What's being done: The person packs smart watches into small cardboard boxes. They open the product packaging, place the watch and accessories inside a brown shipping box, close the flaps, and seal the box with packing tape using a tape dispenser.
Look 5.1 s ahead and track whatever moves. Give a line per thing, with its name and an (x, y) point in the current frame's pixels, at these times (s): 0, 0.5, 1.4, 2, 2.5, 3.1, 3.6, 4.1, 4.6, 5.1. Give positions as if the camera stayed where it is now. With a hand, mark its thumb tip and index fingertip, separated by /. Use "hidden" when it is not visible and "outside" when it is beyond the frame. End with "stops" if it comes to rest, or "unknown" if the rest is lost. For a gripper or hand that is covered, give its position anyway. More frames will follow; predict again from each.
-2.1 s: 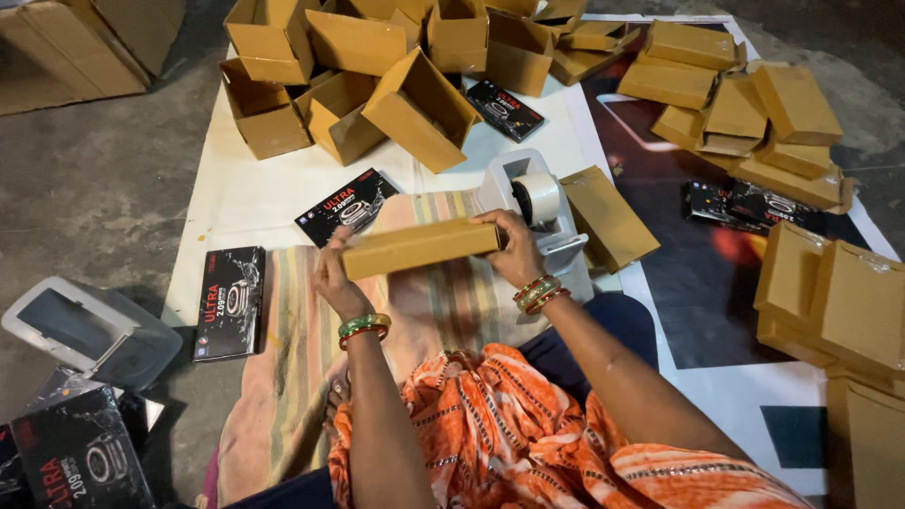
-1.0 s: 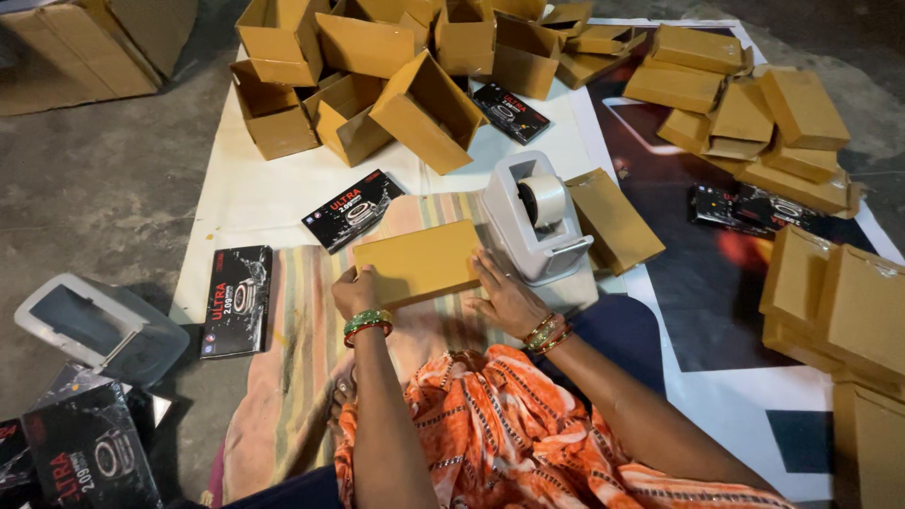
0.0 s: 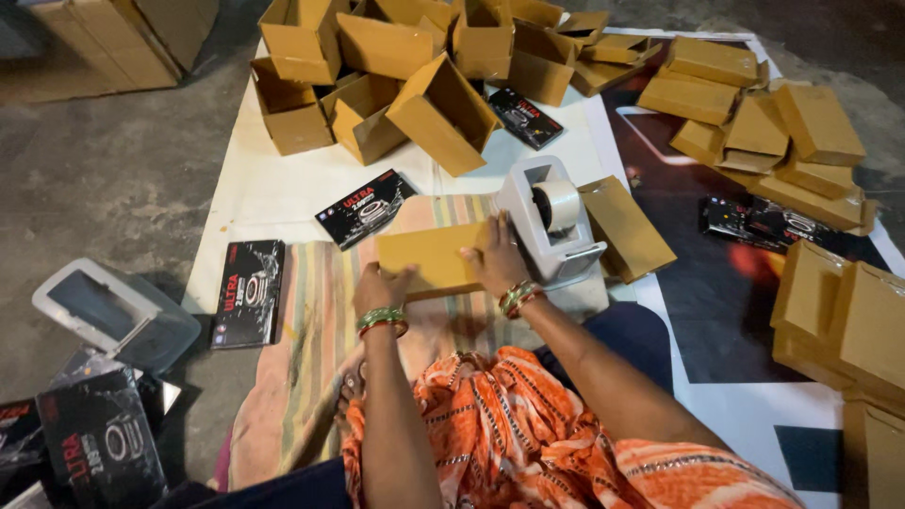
left hand: (419, 269)/(378, 274) (447, 260)/(376, 240) (447, 262)/(430, 222) (450, 261)/(432, 223) (463, 251)/(461, 225) (472, 257)/(483, 227) (470, 262)/(481, 242) (472, 266)/(482, 241) (481, 265)/(482, 244) (482, 242)/(475, 239)
right hand: (462, 248)/(494, 211) (447, 256)/(466, 210) (435, 253)/(440, 205) (438, 231)/(436, 199) (511, 248)/(517, 224) (493, 286)/(503, 241) (482, 289)/(493, 240) (466, 291)/(492, 241) (497, 274)/(515, 239) (502, 267)/(501, 241)

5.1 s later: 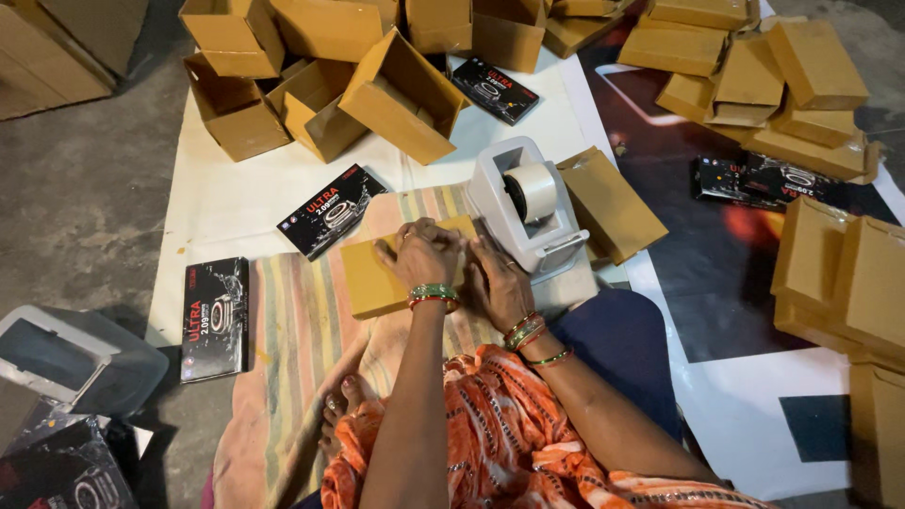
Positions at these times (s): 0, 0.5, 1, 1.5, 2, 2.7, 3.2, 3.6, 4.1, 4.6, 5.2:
brown cardboard box: (410, 266) (408, 266) (407, 265) (410, 262) (411, 262) (399, 285) (563, 141) (747, 217) (720, 269) (721, 267) (744, 274)
left hand: (457, 241)/(450, 240) (460, 250)/(438, 235) (460, 232)/(433, 237) (394, 262)/(308, 259) (395, 256)/(333, 263) (352, 268)/(342, 298) (340, 237)/(355, 233) (395, 258)/(392, 253) (401, 257)/(395, 255) (404, 262)/(400, 255) (404, 265)/(400, 259)
right hand: (481, 268)/(476, 239) (476, 266)/(474, 239) (478, 266)/(472, 238) (477, 270)/(468, 249) (452, 284)/(465, 243) (470, 295)/(450, 252) (572, 236)/(605, 238) (731, 249)/(726, 254) (738, 294)/(726, 304) (704, 291)/(767, 295) (702, 315)/(772, 303)

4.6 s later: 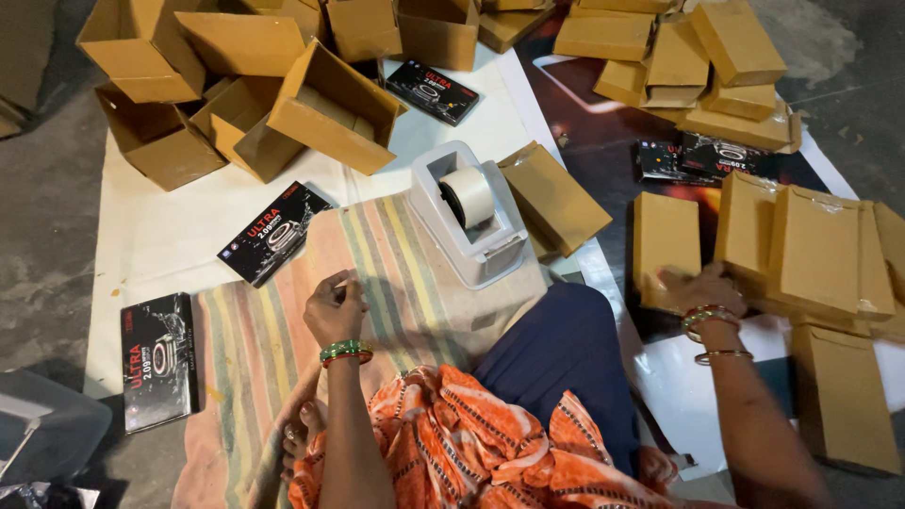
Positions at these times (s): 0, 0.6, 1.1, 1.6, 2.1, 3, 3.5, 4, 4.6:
brown cardboard box: (667, 250) (691, 253) (695, 272) (695, 272) hidden hidden hidden hidden hidden
brown cardboard box: (554, 198) (554, 198) (554, 198) (648, 222) (702, 263) stops
brown cardboard box: hidden hidden hidden (540, 207) (540, 207) (628, 234) (638, 243) (629, 242) (629, 242)
open-ended brown cardboard box: (677, 59) (677, 59) (677, 59) (677, 59) (677, 59) (677, 59) (677, 59) (651, 58) (642, 66)
left hand: (352, 281)/(348, 274) (352, 284)/(349, 278) (355, 284)/(352, 281) (357, 282)/(354, 279) (362, 284)/(358, 283) (361, 283)/(358, 280) (360, 285)/(359, 281) (367, 276)/(361, 272) (369, 270)/(366, 263)
right hand: (657, 272)/(716, 270) (658, 295)/(722, 276) (564, 239)/(598, 182) (623, 254)/(676, 216) (583, 249)/(610, 202) (629, 251)/(675, 218) (623, 226)/(658, 204) (635, 100)/(631, 104) (643, 95)/(647, 94)

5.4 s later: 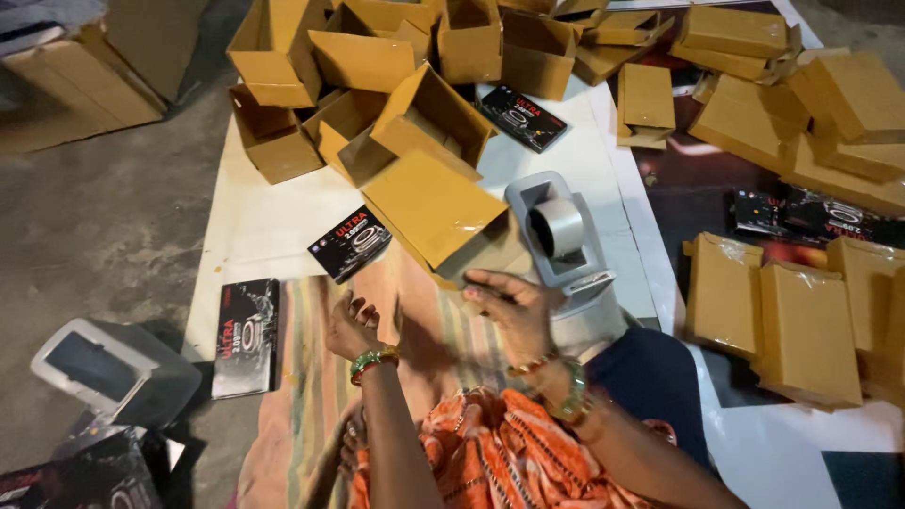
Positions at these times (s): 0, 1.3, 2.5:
open-ended brown cardboard box: (436, 212) (438, 230) (438, 230)
black Ultra smart watch package: (351, 243) (337, 222) (443, 294)
left hand: (347, 300)/(352, 298) (372, 255)/(305, 250) (429, 324)/(438, 325)
right hand: (479, 294)/(477, 276) (477, 338)/(481, 330) (445, 356)/(453, 296)

